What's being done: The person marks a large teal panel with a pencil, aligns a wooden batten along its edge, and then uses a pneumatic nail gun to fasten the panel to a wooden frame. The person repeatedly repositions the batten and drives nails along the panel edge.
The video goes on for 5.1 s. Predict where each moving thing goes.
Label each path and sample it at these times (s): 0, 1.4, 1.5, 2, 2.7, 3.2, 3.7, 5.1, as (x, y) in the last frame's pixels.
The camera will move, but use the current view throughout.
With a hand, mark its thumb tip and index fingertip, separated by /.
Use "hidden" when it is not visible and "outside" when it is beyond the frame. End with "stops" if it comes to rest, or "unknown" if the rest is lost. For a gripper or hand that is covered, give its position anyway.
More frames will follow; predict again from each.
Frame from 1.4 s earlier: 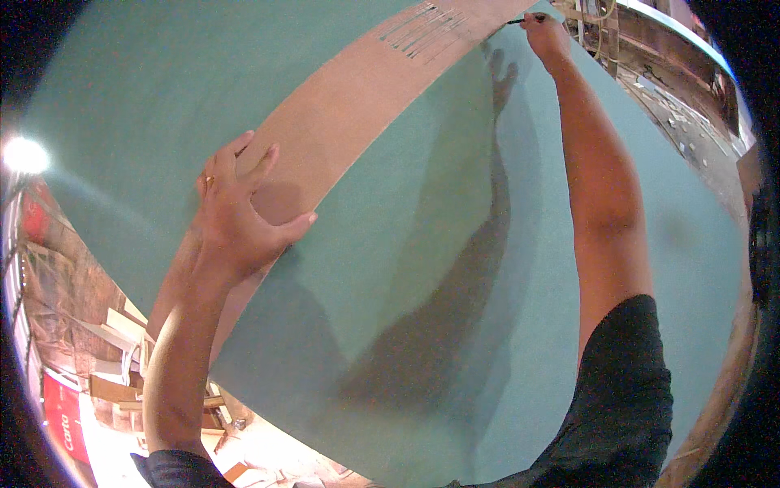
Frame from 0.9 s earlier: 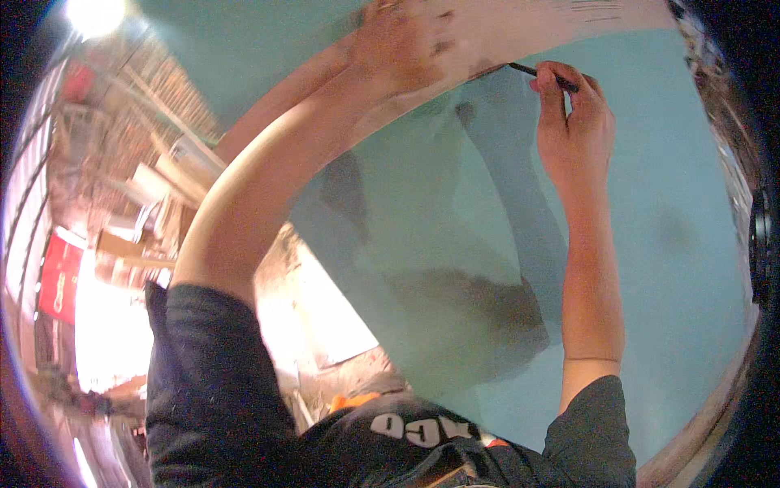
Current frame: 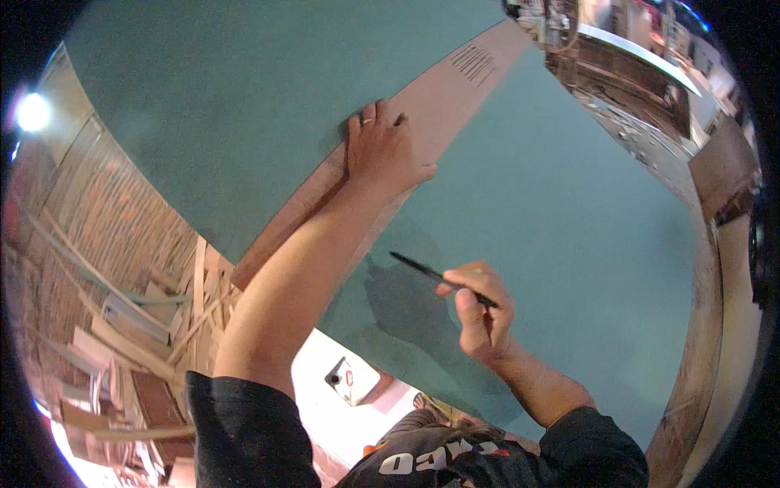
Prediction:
long flat wooden batten: (420, 120) (366, 82) (350, 66) (325, 84) (328, 91) (347, 68) (354, 58) (338, 91)
black pencil: (441, 278) hidden hidden hidden hidden hidden hidden (427, 97)
left hand: (424, 164)/(401, 122) (303, 181)/(282, 128) (287, 167)/(269, 117) (282, 133)/(262, 99) (303, 149)/(276, 91) (284, 160)/(267, 99) (269, 163)/(251, 103) (311, 142)/(276, 91)
right hand: (468, 289)/(453, 279) (357, 137)/(392, 85) (348, 118)/(382, 66) (363, 103)/(390, 56) (360, 103)/(386, 64) (347, 113)/(381, 71) (340, 116)/(377, 67) (423, 66)/(407, 78)

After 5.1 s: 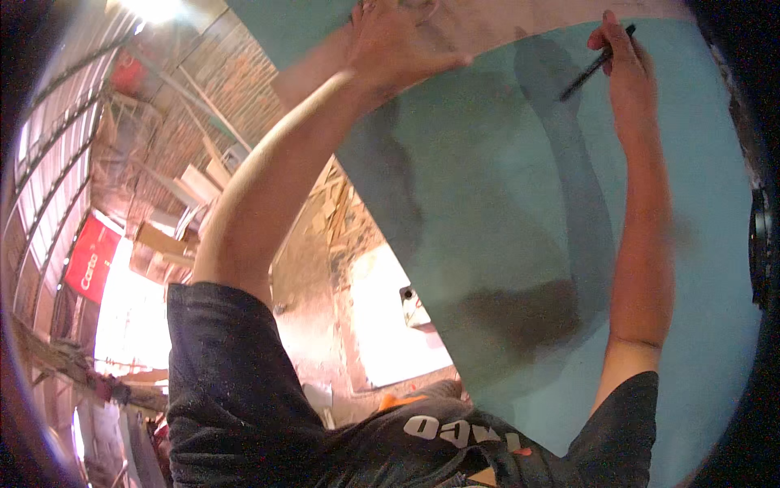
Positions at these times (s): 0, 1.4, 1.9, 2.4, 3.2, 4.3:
long flat wooden batten: (500, 20) outside (498, 1) (489, 7) (493, 3) (484, 56)
black pencil: (597, 62) (699, 71) (675, 29) (635, 23) (557, 25) (557, 24)
left hand: (461, 61)/(430, 1) (428, 40)/(414, 2) (423, 53)/(403, 14) (428, 52)/(418, 9) (466, 59)/(444, 13) (425, 135)/(408, 58)
right hand: (597, 26)/(580, 34) (704, 71)/(701, 75) (677, 28)/(680, 31) (652, 30)/(647, 26) (522, 70)/(546, 38) (507, 108)/(549, 49)

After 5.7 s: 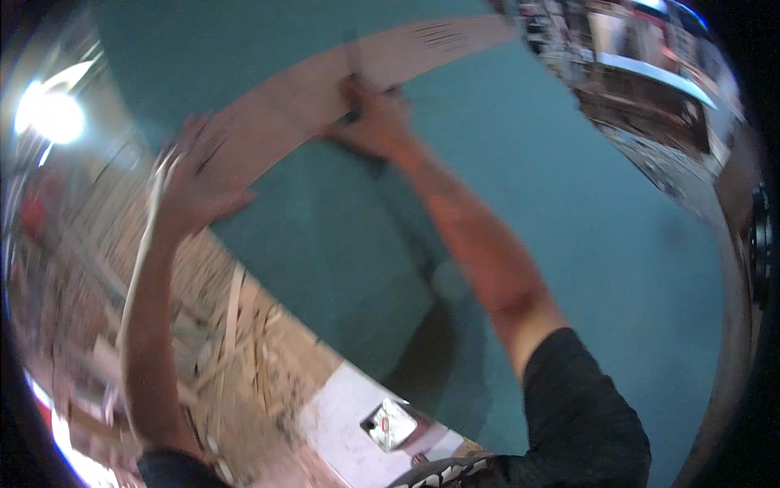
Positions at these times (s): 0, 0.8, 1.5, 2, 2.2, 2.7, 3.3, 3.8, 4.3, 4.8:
long flat wooden batten: (299, 104) (341, 61) (349, 44) (351, 29) (345, 28) (336, 31) (351, 36) (330, 84) (323, 92) (336, 86)
black pencil: (353, 63) (342, 51) (325, 47) (308, 36) (305, 34) (304, 36) (321, 41) (358, 60) (367, 58) (373, 59)
left hand: (238, 193)/(218, 132) (212, 188)/(209, 123) (201, 189)/(191, 132) (184, 181)/(172, 121) (178, 184)/(166, 128) (168, 187)/(157, 139) (194, 185)/(174, 130) (234, 194)/(209, 142) (260, 189)/(224, 147) (264, 183)/(230, 145)
right hand: (320, 135)/(348, 80) (299, 134)/(333, 74) (285, 122)/(320, 64) (267, 118)/(302, 58) (264, 118)/(297, 56) (263, 119)/(295, 58) (279, 119)/(313, 63) (319, 137)/(347, 89) (336, 129)/(359, 82) (347, 127)/(366, 81)

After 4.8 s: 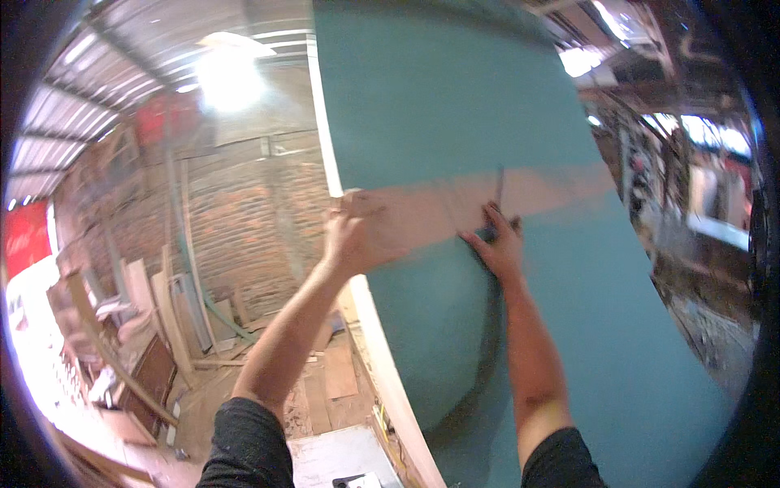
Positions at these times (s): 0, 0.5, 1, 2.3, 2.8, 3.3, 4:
long flat wooden batten: (469, 204) (489, 202) (443, 204) (279, 403) (305, 349) (344, 330) (400, 302)
black pencil: (498, 193) (541, 206) hidden hidden hidden hidden hidden
left hand: (394, 247)/(384, 208) (394, 243)/(404, 195) (322, 291)/(318, 235) outside (220, 482)/(221, 486) (225, 431)/(226, 431) (283, 376)/(289, 378)
right hand: (464, 236)/(488, 207) (496, 209)/(530, 202) (501, 196)/(513, 192) (319, 443)/(330, 439) (331, 381)/(338, 380) (366, 348)/(376, 346) (420, 306)/(422, 307)

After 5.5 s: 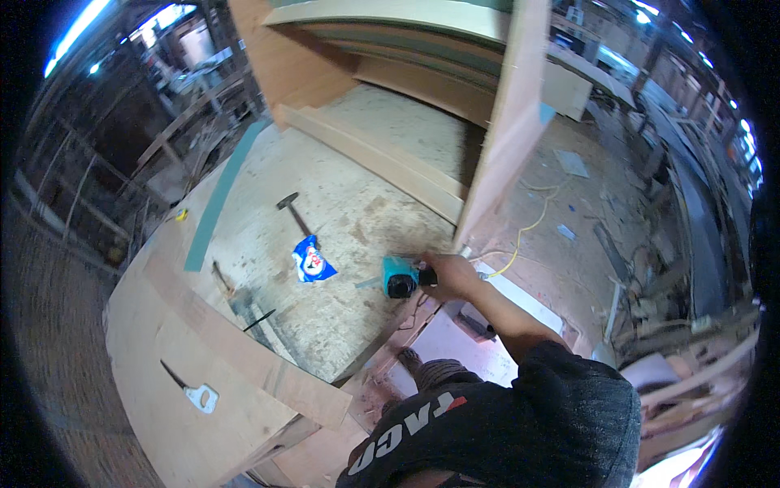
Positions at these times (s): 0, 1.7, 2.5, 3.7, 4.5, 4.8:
teal pneumatic nail gun: (405, 277) (658, 234) (575, 113) (471, 70) (496, 89) (498, 91)
left hand: (378, 418)/(378, 420) (566, 231)/(560, 234) (539, 120)/(545, 116) (523, 105)/(515, 122) (516, 87)/(522, 61) (495, 92)/(476, 71)
right hand: (427, 287)/(421, 260) (653, 244)/(657, 244) (578, 119)/(581, 116) (489, 70)/(475, 64) (512, 89)/(507, 90) (514, 92)/(510, 91)

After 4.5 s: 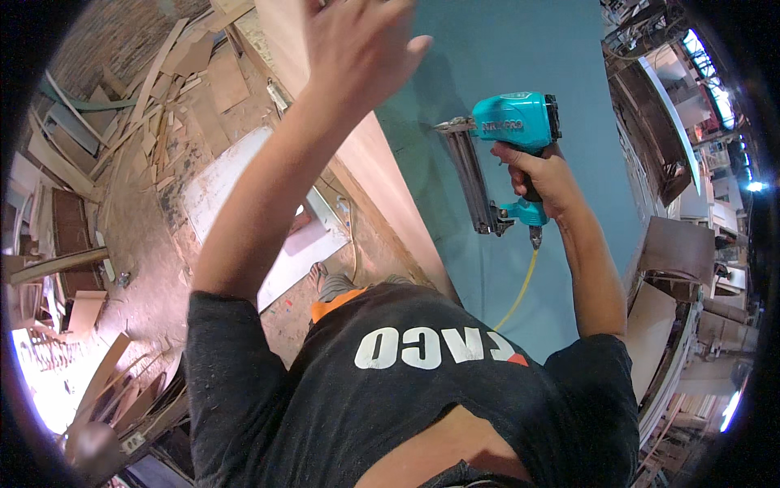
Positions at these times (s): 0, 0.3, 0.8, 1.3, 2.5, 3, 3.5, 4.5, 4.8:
teal pneumatic nail gun: (507, 140) (501, 139) (506, 143) (518, 140) (535, 124) (558, 100) (560, 107) (578, 87) (579, 92)
left hand: (415, 42)/outside (447, 68)/(466, 16) (442, 94)/(467, 25) (436, 93)/(465, 25) (419, 87)/(460, 21) unknown
right hand: (497, 151)/(503, 157) (490, 155)/(502, 162) (492, 160)/(506, 169) (507, 154)/(516, 166) (528, 133)/(537, 144) (551, 105)/(553, 115) (552, 111)/(556, 122) (571, 88)/(572, 100) (571, 94)/(573, 105)

